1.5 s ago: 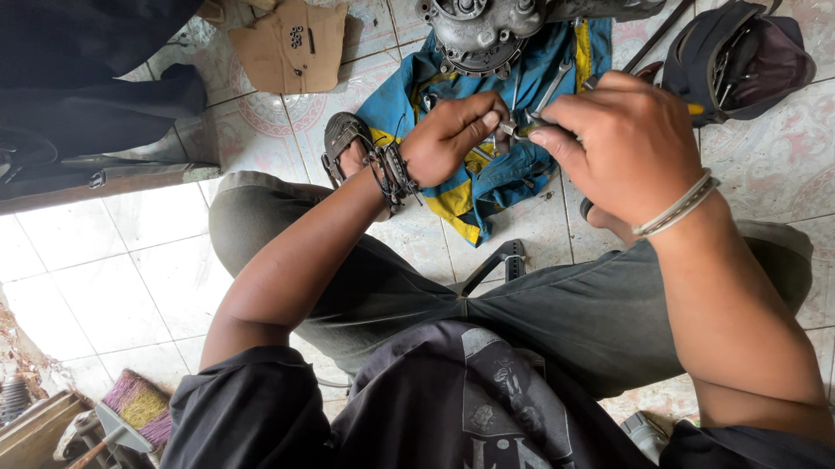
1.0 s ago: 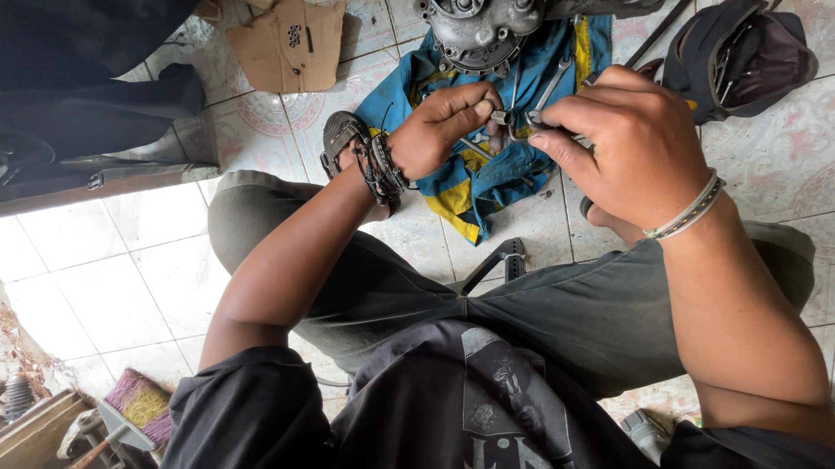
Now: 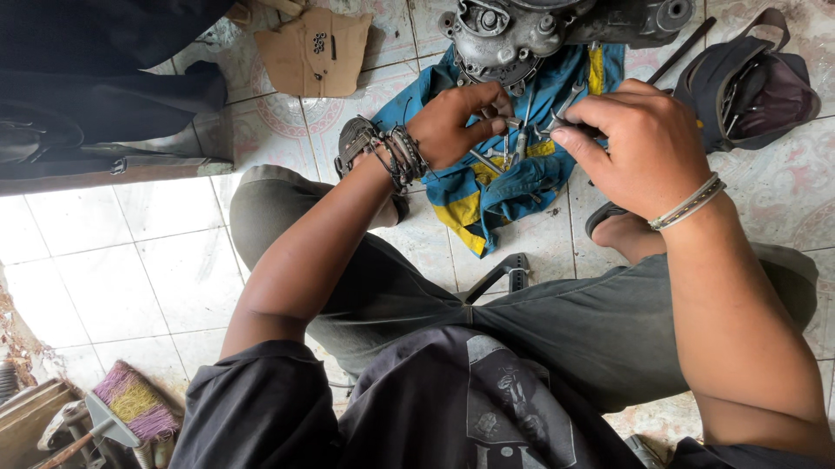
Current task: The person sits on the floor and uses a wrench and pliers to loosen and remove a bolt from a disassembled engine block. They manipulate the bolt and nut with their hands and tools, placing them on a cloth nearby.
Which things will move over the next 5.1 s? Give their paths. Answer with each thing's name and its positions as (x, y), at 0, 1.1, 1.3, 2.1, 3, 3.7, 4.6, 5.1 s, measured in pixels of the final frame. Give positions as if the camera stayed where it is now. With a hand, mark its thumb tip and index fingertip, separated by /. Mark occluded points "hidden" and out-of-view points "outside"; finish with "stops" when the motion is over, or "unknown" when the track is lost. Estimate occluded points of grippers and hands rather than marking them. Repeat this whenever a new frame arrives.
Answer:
small metal cylindrical part: (510, 121) (515, 136) (518, 141) (510, 145) (495, 159) (503, 170) hidden hidden
yellow-handled pliers: (574, 126) (561, 141) (559, 145) (590, 127) (529, 176) (526, 211) (538, 228) (553, 173)
left hand: (503, 123)/(510, 120) (508, 135)/(517, 138) (509, 141)/(520, 141) (505, 140)/(507, 160) (489, 154)/(492, 159) (509, 173)/(506, 175) (493, 170)/(487, 178) (497, 138)/(493, 148)
right hand: (561, 133)/(573, 125) (548, 146)/(561, 137) (545, 150)/(559, 142) (569, 121)/(589, 122) (528, 149)/(532, 168) (519, 184)/(519, 193) (519, 197)/(528, 196) (552, 146)/(557, 148)

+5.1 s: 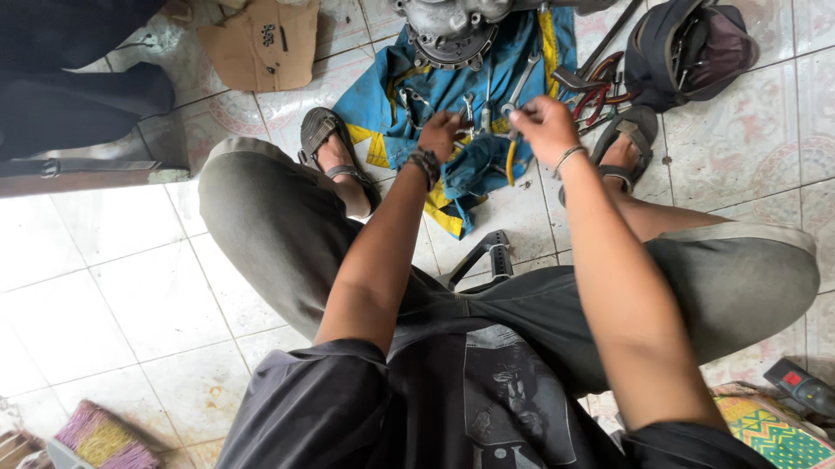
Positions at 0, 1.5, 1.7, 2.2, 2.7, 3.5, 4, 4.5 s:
small metal cylindrical part: hidden (503, 39) (506, 32) (515, 40) (512, 47) (514, 58) (516, 42) (518, 59)
yellow-handled pliers: (514, 141) (547, 32) (603, 34) (573, 31) (578, 28) (560, 62) (574, 52) (557, 54)
left hand: (456, 113)/(452, 123) (501, 43)/(510, 31) (500, 37)/(506, 36) (508, 44)/(525, 43) (506, 46)/(513, 49) (507, 45)/(515, 55) (508, 25)/(512, 59) (509, 35)/(499, 78)
right hand: (509, 112)/(516, 115) (537, 27)/(544, 23) outside/(601, 20) (571, 24)/(572, 39) (570, 22)/(578, 31) (545, 56)/(552, 68) (562, 45)/(568, 51) (550, 48)/(561, 49)

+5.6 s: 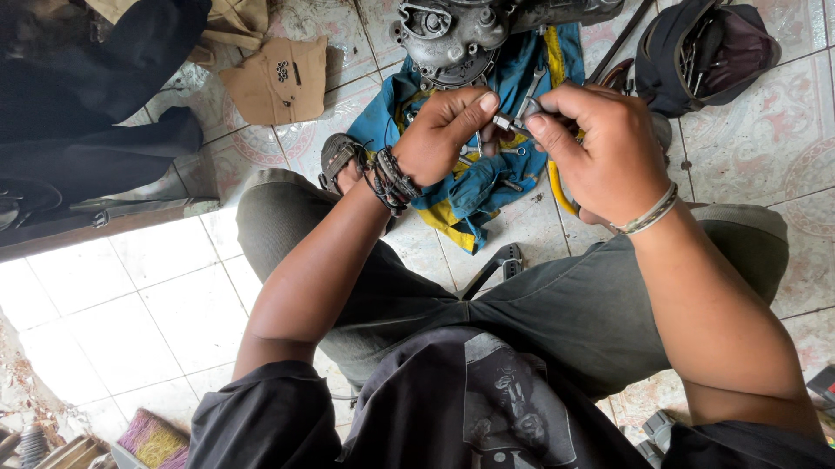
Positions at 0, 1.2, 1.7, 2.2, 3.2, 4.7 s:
small metal cylindrical part: (501, 122) (494, 128) (470, 111) (491, 118) (470, 95) (488, 115)
yellow-handled pliers: (543, 120) (517, 128) (582, 111) (538, 127) (558, 115) (548, 124)
left hand: (493, 99)/(491, 139) (500, 92)/(477, 138) (476, 78)/(461, 119) (495, 94)/(479, 131) (472, 77)/(469, 118) (489, 85)/(463, 131)
right hand: (530, 116)/(538, 124) (508, 124)/(530, 130) (563, 102)/(574, 105) (526, 122)/(533, 122) (541, 110)/(549, 113) (524, 117)/(540, 122)

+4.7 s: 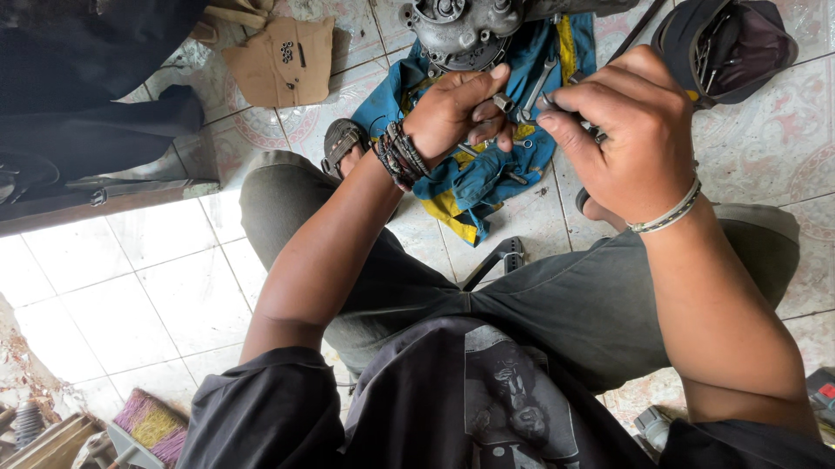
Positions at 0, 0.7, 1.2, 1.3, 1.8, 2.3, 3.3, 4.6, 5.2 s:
small metal cylindrical part: (501, 102) (497, 104) (502, 109) (505, 116) (503, 119) (517, 117) (506, 118) (500, 130) (509, 140)
yellow-handled pliers: (564, 112) (563, 83) (547, 112) (546, 113) (574, 98) (569, 120) (551, 114) (566, 123) (540, 136)
left hand: (504, 69)/(475, 117) (502, 74)/(469, 123) (505, 73)/(473, 126) (509, 82)/(479, 131) (509, 92)/(486, 131) (514, 100)/(505, 129) (501, 103)/(490, 133) (504, 110)/(475, 144) (513, 115)/(474, 148)
right hand: (540, 104)/(556, 109) (547, 99)/(559, 85) (533, 107)/(540, 109) (530, 110)/(540, 111) (565, 96)/(580, 98) (548, 115)/(565, 118) (541, 121)/(555, 110) (551, 122)/(558, 120) (524, 134)/(539, 127)

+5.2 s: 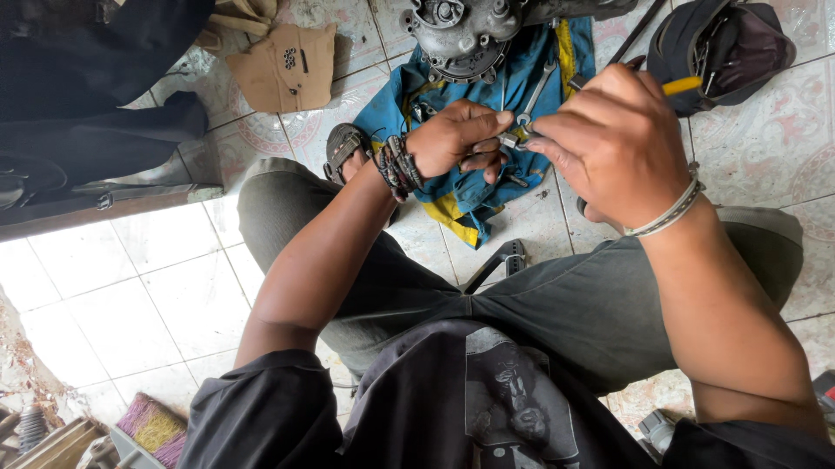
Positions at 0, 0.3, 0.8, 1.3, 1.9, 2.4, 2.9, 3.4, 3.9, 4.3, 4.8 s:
small metal cylindrical part: (508, 139) (499, 129) (503, 136) (497, 139) (505, 142) (513, 145) (502, 121) (508, 126) (506, 118) (506, 123) (511, 136)
yellow-handled pliers: (538, 135) (573, 108) (546, 129) (565, 121) (557, 138) (554, 137) (584, 112) (557, 131) (588, 94) (554, 130) (557, 131)
left hand: (511, 115)/(473, 148) (507, 99)/(469, 140) (512, 108)/(469, 147) (506, 120)/(473, 152) (501, 133)/(500, 154) (503, 139)/(508, 141) (489, 124)/(504, 115) (495, 125)/(509, 121) (496, 107)/(496, 125) (497, 110)/(499, 130) (508, 122)/(502, 146)
right hand: (523, 133)/(537, 126) (561, 105)/(572, 103) (527, 130)/(541, 128) (553, 124)/(563, 120) (544, 138)/(552, 137) (532, 137)/(549, 137) (578, 114)/(581, 115) (544, 128)/(556, 131) (580, 109)/(586, 92) (540, 130)/(555, 127) (537, 128)/(552, 128)

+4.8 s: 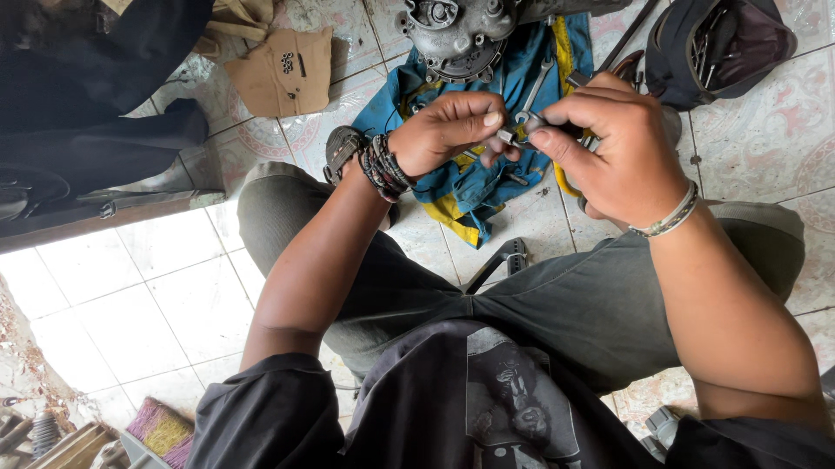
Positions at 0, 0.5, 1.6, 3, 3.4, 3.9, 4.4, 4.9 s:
small metal cylindrical part: (505, 135) (512, 141) (494, 133) (487, 140) (491, 145) (496, 142) (495, 149) (496, 151)
yellow-handled pliers: (551, 129) (540, 134) (551, 129) (558, 132) (541, 141) (527, 135) (553, 138) (540, 148)
left hand: (501, 121)/(496, 146) (510, 114)/(486, 143) (493, 109)/(473, 144) (492, 121)/(472, 151) (495, 128)/(477, 153) (497, 127)/(474, 156) (492, 134)/(496, 154) (494, 135)/(499, 151)
right hand: (530, 127)/(545, 127) (540, 128)/(559, 127) (541, 124)/(557, 125) (542, 127)/(558, 129) (524, 143)/(542, 145) (517, 142)/(541, 132) (538, 137)/(554, 140) (527, 148)/(535, 150)

